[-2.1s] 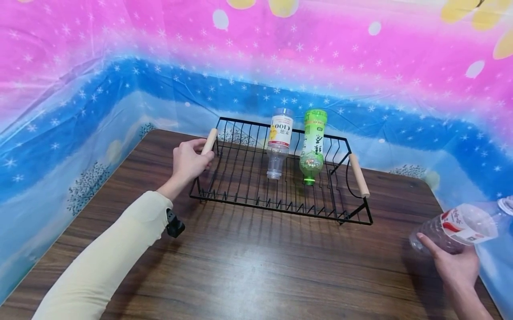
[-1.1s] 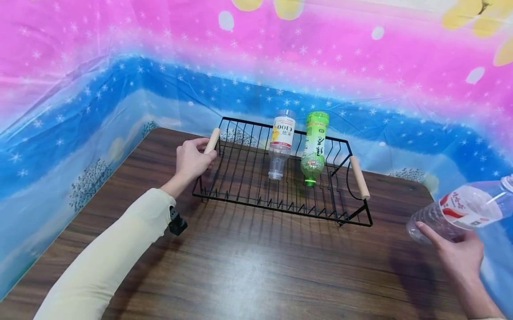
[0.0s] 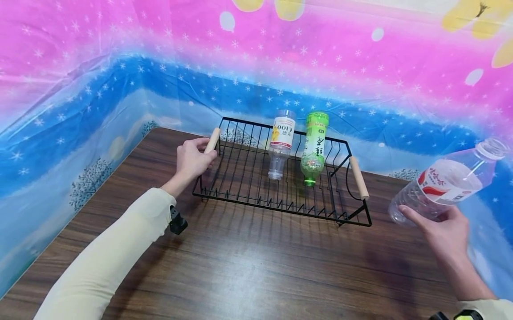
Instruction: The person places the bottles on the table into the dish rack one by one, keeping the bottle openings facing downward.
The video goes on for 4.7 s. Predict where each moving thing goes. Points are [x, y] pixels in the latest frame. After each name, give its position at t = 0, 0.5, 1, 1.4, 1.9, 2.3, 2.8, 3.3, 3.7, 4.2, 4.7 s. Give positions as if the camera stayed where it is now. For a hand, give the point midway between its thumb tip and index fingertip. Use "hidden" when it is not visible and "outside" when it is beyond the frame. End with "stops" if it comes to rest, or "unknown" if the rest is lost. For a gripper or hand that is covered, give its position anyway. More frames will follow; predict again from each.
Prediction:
clear water bottle with red and white label: [441, 188] [423, 174] [399, 162] [379, 155] [354, 150] [339, 148] [321, 148] [319, 148] [318, 148] [319, 150] [315, 152]
left hand: [211, 145] [211, 145] [210, 146] [210, 145] [210, 145] [210, 145] [211, 146] [212, 142] [222, 128] [255, 112] [304, 116]
right hand: [401, 198] [385, 187] [363, 176] [346, 171] [327, 168] [313, 166] [298, 166] [296, 167] stops

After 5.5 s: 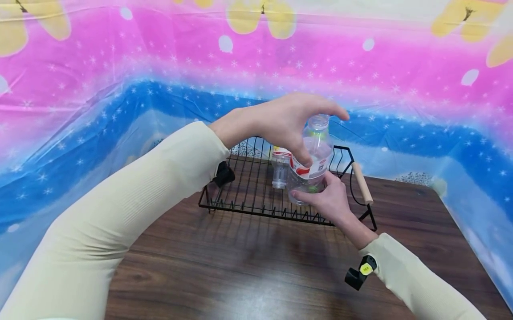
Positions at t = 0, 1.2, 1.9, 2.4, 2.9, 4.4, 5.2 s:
clear water bottle with red and white label: [309, 164] [304, 165] [302, 161] [294, 157] [292, 154] [292, 130] [294, 148]
left hand: [323, 144] [306, 156] [303, 149] [293, 142] [289, 139] [274, 129] [269, 169]
right hand: [291, 179] [288, 182] [289, 176] [298, 176] [299, 178] [305, 166] [318, 141]

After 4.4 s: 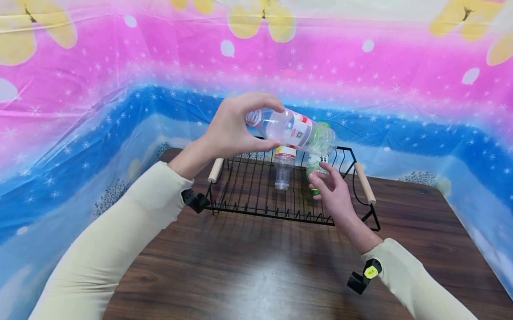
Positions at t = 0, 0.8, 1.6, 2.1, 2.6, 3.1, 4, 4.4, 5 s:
clear water bottle with red and white label: [294, 130] [296, 148] [306, 163] [305, 161] [312, 158] [313, 154] [282, 146] [272, 144] [260, 142]
left hand: [276, 130] [272, 169] [281, 191] [279, 190] [250, 173] [222, 150] [216, 155] [218, 156] [222, 160]
right hand: [307, 166] [320, 142] [321, 140] [322, 138] [331, 135] [333, 130] [290, 115] [278, 111] [263, 110]

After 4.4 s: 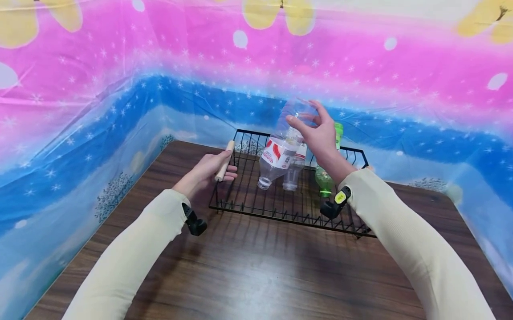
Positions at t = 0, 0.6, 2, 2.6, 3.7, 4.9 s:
clear water bottle with red and white label: [284, 144] [271, 141] [267, 141] [263, 142] [263, 144] [261, 146]
right hand: [292, 110] [276, 108] [267, 113] [263, 114] [264, 114] [261, 119]

